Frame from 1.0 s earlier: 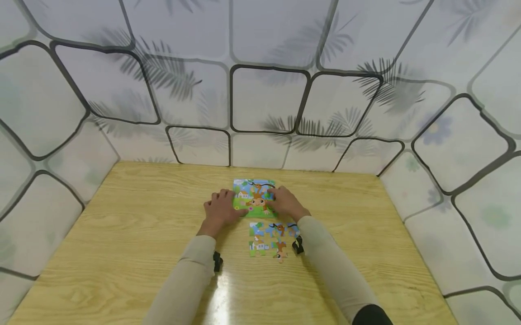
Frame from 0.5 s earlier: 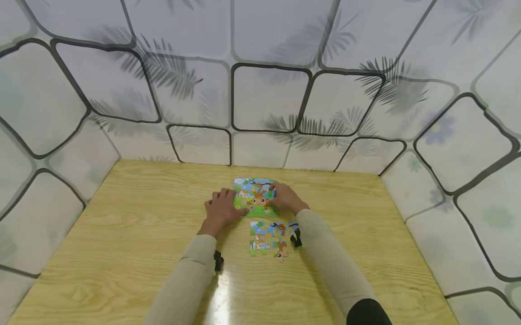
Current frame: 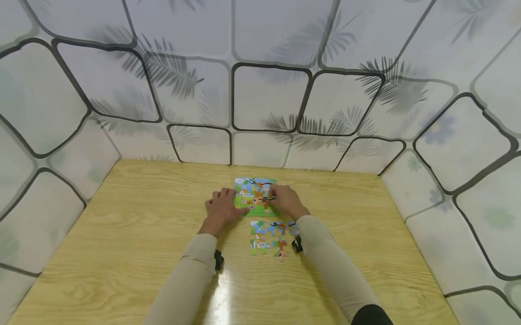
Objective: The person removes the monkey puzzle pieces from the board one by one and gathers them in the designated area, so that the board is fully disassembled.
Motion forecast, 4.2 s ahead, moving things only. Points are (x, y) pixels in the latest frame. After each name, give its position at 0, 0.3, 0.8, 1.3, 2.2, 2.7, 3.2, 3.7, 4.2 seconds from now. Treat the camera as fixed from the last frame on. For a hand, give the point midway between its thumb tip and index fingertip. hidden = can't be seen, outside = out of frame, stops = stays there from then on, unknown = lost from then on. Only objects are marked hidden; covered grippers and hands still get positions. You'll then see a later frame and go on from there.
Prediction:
blue and brown monkey-ear puzzle piece: (268, 198) (269, 192) (280, 202) (292, 224) (298, 250) stops
right hand: (269, 201) (268, 198) (282, 203) (294, 222) (300, 244) (280, 222) (253, 207) (245, 209) (244, 206)

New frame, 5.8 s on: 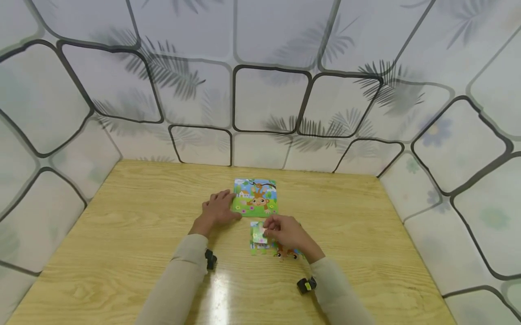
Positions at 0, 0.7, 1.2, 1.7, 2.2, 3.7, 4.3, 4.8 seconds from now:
green corner puzzle piece with yellow flower: (259, 234) (260, 263) (260, 267) stops
green edge puzzle piece with pink flower: (256, 210) (256, 210) (256, 210) (256, 210) (256, 210) (255, 208) (261, 207) (269, 224)
right hand: (264, 231) (265, 258) (265, 260) (266, 235) (262, 213) (258, 205) (265, 206) (273, 221)

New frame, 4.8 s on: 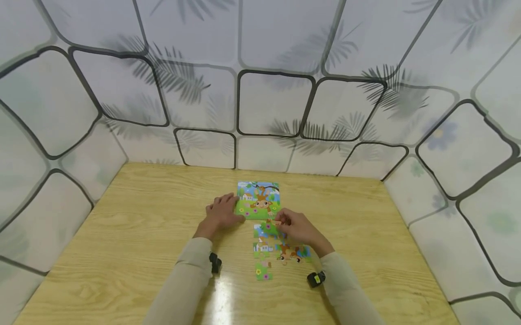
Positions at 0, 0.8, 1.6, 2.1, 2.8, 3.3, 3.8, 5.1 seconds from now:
green edge puzzle piece with pink flower: (272, 227) (283, 260) (284, 274) stops
green corner puzzle piece with bush: (274, 211) (274, 211) (274, 211) (274, 211) (274, 211) (272, 212) (273, 208) (290, 239)
right hand: (276, 224) (285, 254) (288, 264) (281, 224) (274, 208) (273, 210) (274, 208) (295, 237)

